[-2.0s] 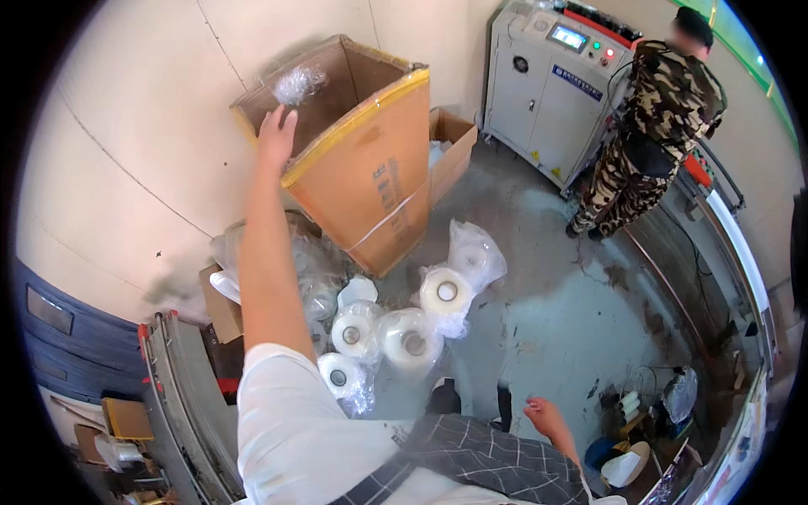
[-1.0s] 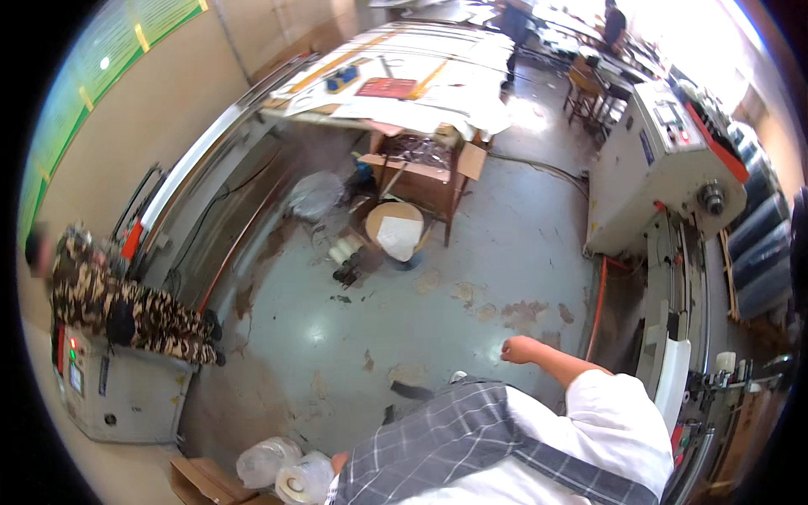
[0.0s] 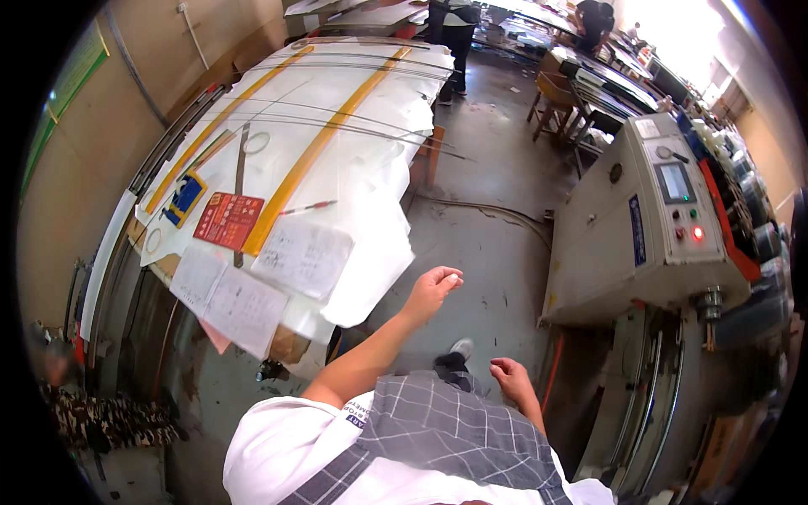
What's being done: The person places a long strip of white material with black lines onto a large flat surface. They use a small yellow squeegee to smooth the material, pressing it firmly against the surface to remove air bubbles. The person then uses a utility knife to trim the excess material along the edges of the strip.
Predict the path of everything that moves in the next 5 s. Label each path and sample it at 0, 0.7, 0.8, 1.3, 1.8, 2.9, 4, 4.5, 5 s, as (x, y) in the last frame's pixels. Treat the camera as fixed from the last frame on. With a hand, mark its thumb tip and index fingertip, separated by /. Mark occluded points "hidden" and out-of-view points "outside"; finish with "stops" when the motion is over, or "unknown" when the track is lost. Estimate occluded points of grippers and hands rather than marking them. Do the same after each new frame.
bundle of thin black strips: (343, 122) (343, 122) (343, 126) (339, 114) (383, 5) outside outside outside outside
left hand: (453, 277)/(460, 276) (431, 198)/(433, 200) (430, 193)/(432, 195) (404, 151)/(408, 149) (486, 96)/(487, 93) (495, 11)/(498, 14) (519, 3)/(521, 6) outside outside
right hand: (491, 367)/(491, 362) (426, 157)/(421, 160) (421, 160)/(417, 167) (428, 164)/(432, 172) (487, 119)/(485, 117) outside (522, 9)/(522, 10) (517, 9)/(515, 10) (510, 12)/(509, 15)

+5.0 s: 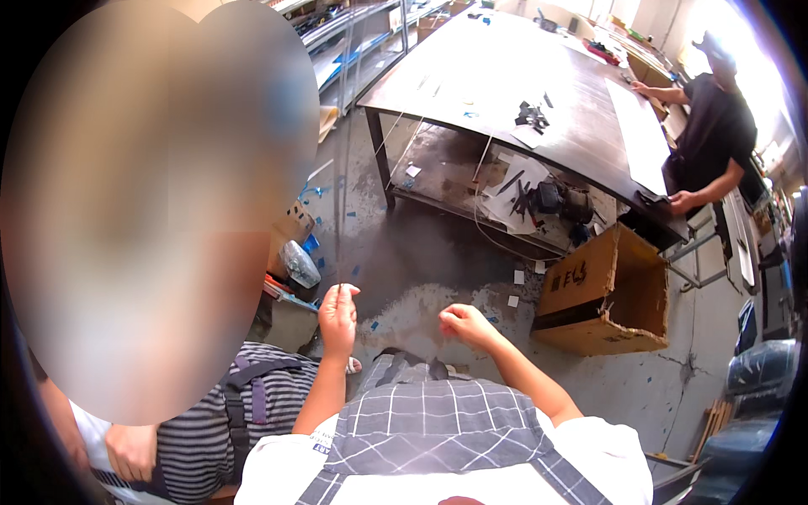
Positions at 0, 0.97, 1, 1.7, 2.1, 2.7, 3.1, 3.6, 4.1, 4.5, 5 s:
bundle of thin black strips: (345, 158) (310, 68) (314, 66) (347, 51) (360, 40) (407, 42) (422, 40) (439, 9) (431, 9) (429, 20) (436, 34)
long tapered black strip: hidden (450, 82) (453, 82) (430, 69) (459, 61) stops
left hand: (344, 288)/(355, 293) (295, 153)/(302, 160) (297, 151)/(304, 157) (326, 101)/(331, 106) (335, 77)/(338, 81) (382, 52)/(385, 55) (392, 55)/(397, 62) (410, 22)/(414, 23) (413, 20)/(418, 21) (404, 46)/(409, 51) (402, 57)/(404, 62)
right hand: (441, 316)/(439, 319) (425, 139)/(423, 139) (430, 133)/(428, 133) (405, 124)/(401, 125) (443, 100)/(446, 102) (381, 51)/(382, 56) (405, 74)/(403, 79) (409, 29)/(411, 34) (410, 27)/(407, 32) (412, 66)/(408, 71) (418, 92)/(415, 95)

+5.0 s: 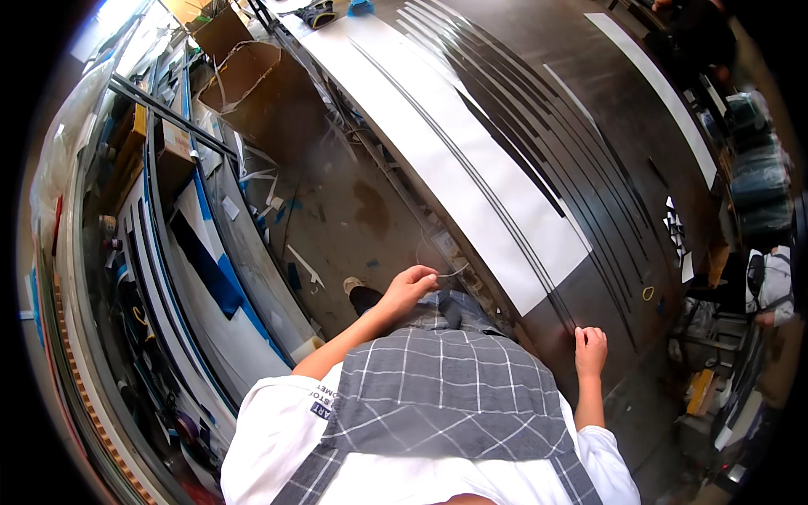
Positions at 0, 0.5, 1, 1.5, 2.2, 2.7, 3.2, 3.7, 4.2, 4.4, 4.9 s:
bundle of thin black strips: (482, 187) (362, 105) stops
small yellow squeegee card: hidden hidden (198, 439) (239, 457) (199, 424) (247, 259) (387, 207) (427, 189) (430, 137) (427, 164) (427, 182)
left hand: (434, 278)/(438, 276) (362, 291)/(363, 285) (216, 396)/(217, 396) (237, 470)/(239, 476) (206, 431)/(201, 433) (258, 275)/(259, 270) (341, 200)/(352, 184) (377, 122)/(388, 102) (379, 141)/(393, 123) (376, 175)/(393, 153) (378, 188)/(396, 167)
right hand: (578, 331)/(581, 337) (480, 266)/(483, 254) (442, 189)/(461, 192) (456, 185)/(480, 189) (462, 189)/(487, 193) (264, 270)/(268, 271) (384, 231)/(377, 223) (434, 213)/(430, 211) (431, 162)/(434, 171) (425, 187)/(428, 199) (425, 201)/(425, 213)

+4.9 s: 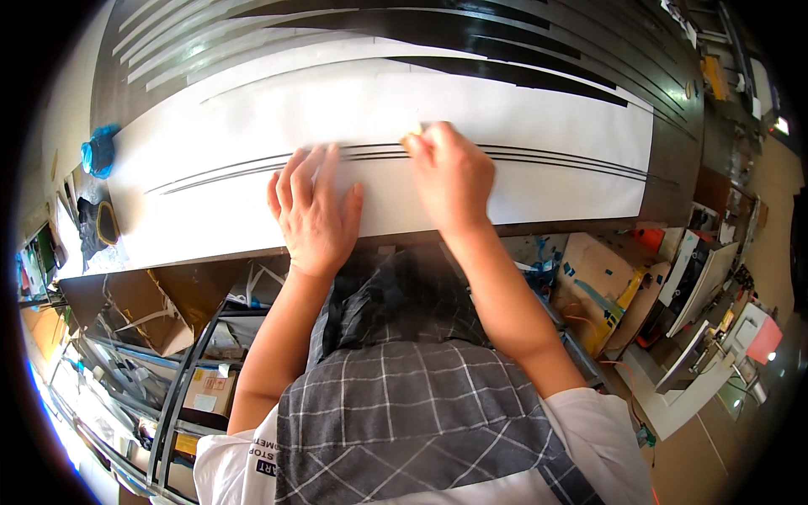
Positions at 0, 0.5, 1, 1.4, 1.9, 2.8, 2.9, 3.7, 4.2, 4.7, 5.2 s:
small yellow squeegee card: (413, 138) (455, 144) (435, 180) (424, 226) (357, 247) (333, 202) (279, 215) (274, 242) (284, 250) (337, 254) (307, 253)
left hand: (349, 188)/(332, 147) (359, 188)/(344, 150) (374, 200)/(358, 168) (393, 223)/(392, 216) (340, 229)/(333, 231) (322, 177)/(310, 200) (274, 190)/(268, 216) (269, 207)/(261, 231) (281, 212)/(275, 237) (326, 208)/(311, 234) (300, 210)/(289, 234)
right hand: (412, 136)/(428, 148) (457, 140)/(468, 156) (431, 181)/(434, 184) (429, 223)/(427, 210) (494, 196)/(510, 145) (460, 223)/(473, 175) (458, 228)/(472, 178) (450, 249)/(465, 200) (450, 248)/(464, 201) (452, 254)/(465, 207) (452, 258)/(468, 210)

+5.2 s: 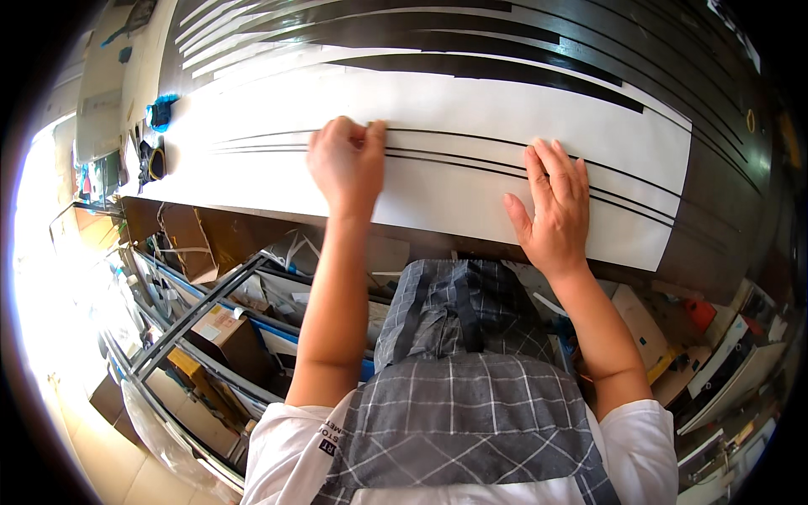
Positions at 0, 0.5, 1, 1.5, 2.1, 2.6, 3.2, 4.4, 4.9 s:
small yellow squeegee card: (377, 128) (350, 127) (372, 130) (346, 169) (333, 145) (367, 153) (353, 140) (346, 154) (373, 154)
left hand: (379, 125)/(363, 145) (355, 126)/(340, 146) (375, 126)/(359, 151) (332, 136)/(332, 143) (335, 130)/(322, 153) (360, 133)/(345, 154) (351, 131)/(338, 153) (342, 128)/(332, 154) (374, 132)/(357, 153)

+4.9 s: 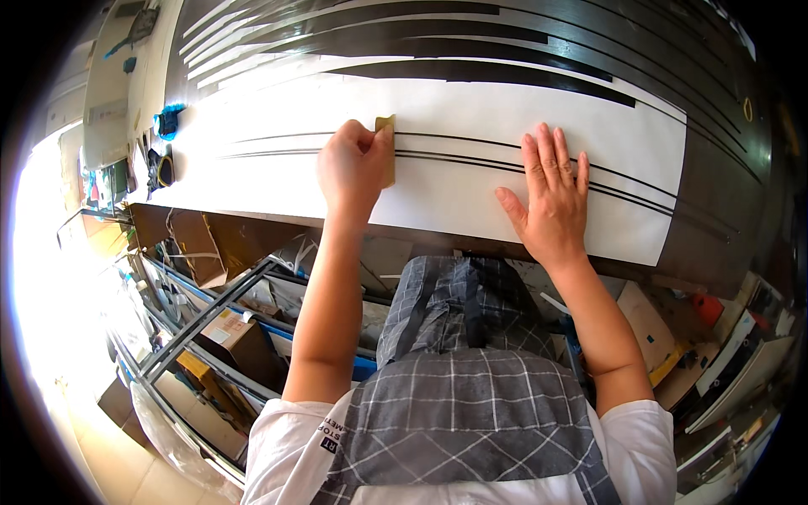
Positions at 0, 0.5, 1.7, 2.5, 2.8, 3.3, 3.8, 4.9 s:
small yellow squeegee card: (386, 149) (389, 147) (392, 146) (438, 188) (455, 150) (428, 128) (446, 126) (401, 121)
left hand: (386, 129)/(371, 149) (389, 125)/(372, 150) (391, 124)/(371, 146) (422, 170)/(426, 183) (343, 171)/(330, 130) (348, 181)/(333, 133) stops

